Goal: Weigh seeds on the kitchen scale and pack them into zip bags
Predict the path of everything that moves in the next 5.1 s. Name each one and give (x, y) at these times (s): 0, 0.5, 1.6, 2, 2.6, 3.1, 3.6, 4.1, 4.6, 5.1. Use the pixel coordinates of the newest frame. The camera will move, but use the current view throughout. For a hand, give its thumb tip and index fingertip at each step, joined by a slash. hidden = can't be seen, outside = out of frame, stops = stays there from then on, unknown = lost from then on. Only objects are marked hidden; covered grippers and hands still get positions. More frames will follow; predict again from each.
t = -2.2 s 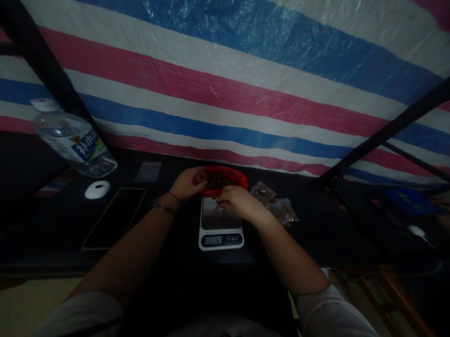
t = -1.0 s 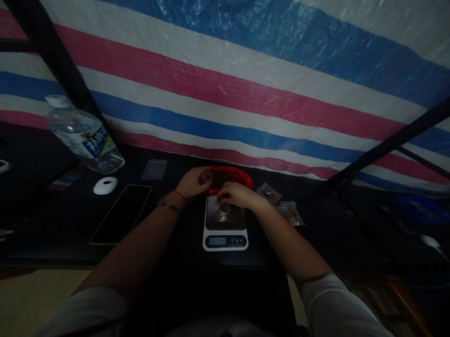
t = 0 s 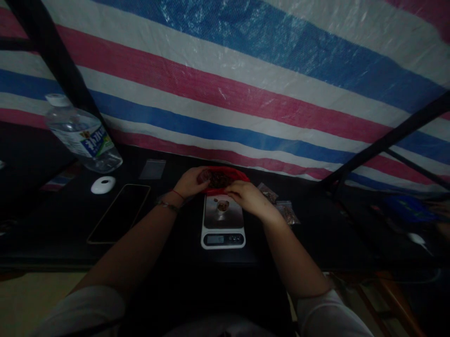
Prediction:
small clear plastic cup: (222, 208) (222, 208) (222, 208) (222, 208) (223, 208) (230, 201) stops
right hand: (229, 196)/(223, 197) (229, 202)/(226, 201) (224, 200)/(220, 202) (221, 211)/(217, 211) (221, 220)/(219, 200) (226, 207)/(226, 191) (228, 181)/(220, 182) (224, 186)/(219, 186) (224, 183)/(221, 182) (232, 184)/(227, 182)

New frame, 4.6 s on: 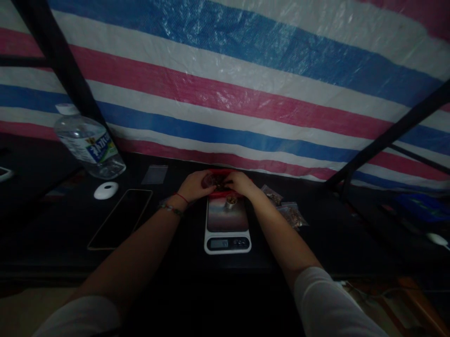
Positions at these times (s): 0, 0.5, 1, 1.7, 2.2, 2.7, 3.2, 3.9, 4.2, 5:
small clear plastic cup: (231, 201) (231, 201) (231, 201) (231, 201) (231, 201) (231, 201) (231, 201) (233, 200) (237, 190) (232, 187)
small clear zip bag with seeds: (207, 181) (206, 180) (207, 180) (207, 180) (207, 181) (207, 180) (207, 180) (215, 186) (220, 191) (218, 187)
left hand: (215, 188)/(216, 173) (216, 186)/(216, 173) (214, 186)/(215, 173) (215, 186)/(217, 174) (215, 186)/(217, 175) (215, 186)/(217, 173) (215, 186)/(217, 173) (223, 195)/(222, 184) (229, 201)/(227, 188) (229, 195)/(225, 186)
right hand: (226, 186)/(223, 185) (234, 186)/(229, 184) (230, 197)/(227, 194) (236, 199)/(232, 197) (236, 199)/(230, 199) (238, 196)/(232, 195) (239, 196)/(234, 188) (232, 208)/(230, 195) (235, 198)/(233, 184) (235, 195)/(234, 176)

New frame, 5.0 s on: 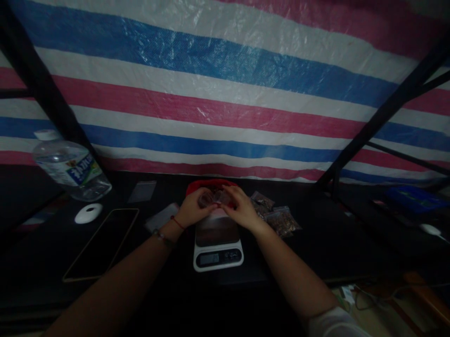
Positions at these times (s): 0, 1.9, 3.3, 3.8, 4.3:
small clear plastic cup: (220, 198) (219, 216) (219, 190) stops
small clear zip bag with seeds: (206, 199) (177, 184) (210, 188) (212, 192) (209, 187)
left hand: (217, 207)/(213, 198) (186, 182)/(181, 180) (212, 193)/(211, 191) (217, 199)/(213, 202) (218, 195)/(212, 195)
right hand: (223, 205)/(220, 187) (208, 200)/(200, 201) (226, 192)/(223, 190) (222, 197)/(221, 197) (220, 197)/(218, 194)

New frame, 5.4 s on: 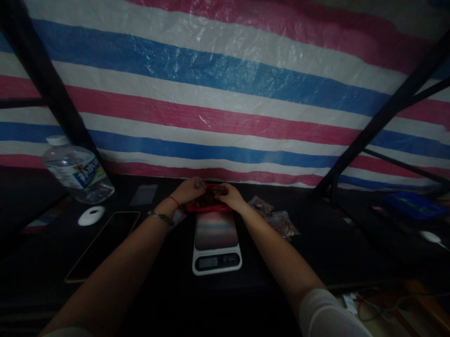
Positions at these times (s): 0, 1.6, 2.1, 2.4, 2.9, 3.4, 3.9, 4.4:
small clear plastic cup: (220, 192) (222, 193) (219, 195) (219, 198) (216, 219) (214, 220) stops
small clear zip bag with seeds: (199, 184) (208, 182) (191, 187) (187, 192) (186, 194) (183, 191) (189, 194) (213, 210)
left hand: (205, 191)/(205, 188) (216, 188)/(218, 183) (201, 190)/(197, 183) (198, 195)/(193, 187) (196, 196)/(193, 188) (195, 193)/(190, 187) (199, 196)/(194, 187) (220, 214)/(220, 200)
right hand: (216, 197)/(217, 188) (216, 201)/(216, 191) (214, 197)/(215, 187) (216, 202)/(215, 190) (214, 221)/(209, 203) (197, 221)/(193, 225) (226, 195)/(222, 196) (216, 207)/(211, 211)

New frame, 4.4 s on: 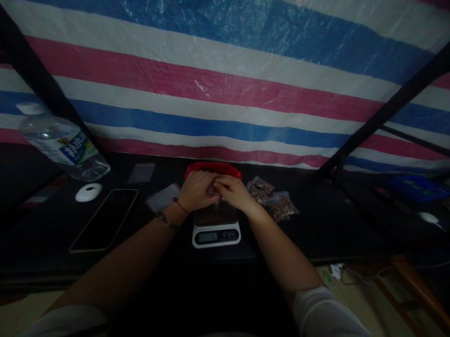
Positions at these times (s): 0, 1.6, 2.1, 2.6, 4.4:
small clear plastic cup: (217, 202) (217, 202) (217, 202) (213, 189) (219, 186)
small clear zip bag with seeds: (212, 188) (183, 162) (183, 162) hidden (194, 186)
left hand: (219, 192)/(220, 179) (189, 168)/(182, 158) (188, 168)/(180, 158) unknown
right hand: (215, 185)/(210, 190) (200, 218)/(198, 217) (221, 177)/(216, 175) (215, 196)/(211, 182) (219, 194)/(214, 179)

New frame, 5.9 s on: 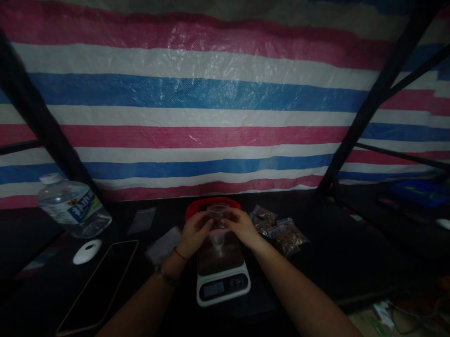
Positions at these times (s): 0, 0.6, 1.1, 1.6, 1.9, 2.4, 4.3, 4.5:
small clear zip bag with seeds: (218, 218) (221, 217) (221, 221) (222, 221) (221, 220) (220, 223) (259, 207) (259, 209)
left hand: (214, 221)/(215, 214) (214, 216)/(215, 212) (213, 216)/(213, 216) (213, 217)/(214, 218) (212, 217)/(214, 217) (214, 219)/(215, 219) (184, 237)/(174, 224) (185, 241)/(178, 225)
right hand: (221, 221)/(219, 212) (227, 214)/(225, 211) (226, 216)/(226, 215) (227, 215)/(228, 215) (228, 214)/(229, 214) (226, 217)/(225, 218) (262, 198)/(264, 196) (259, 202)/(263, 200)

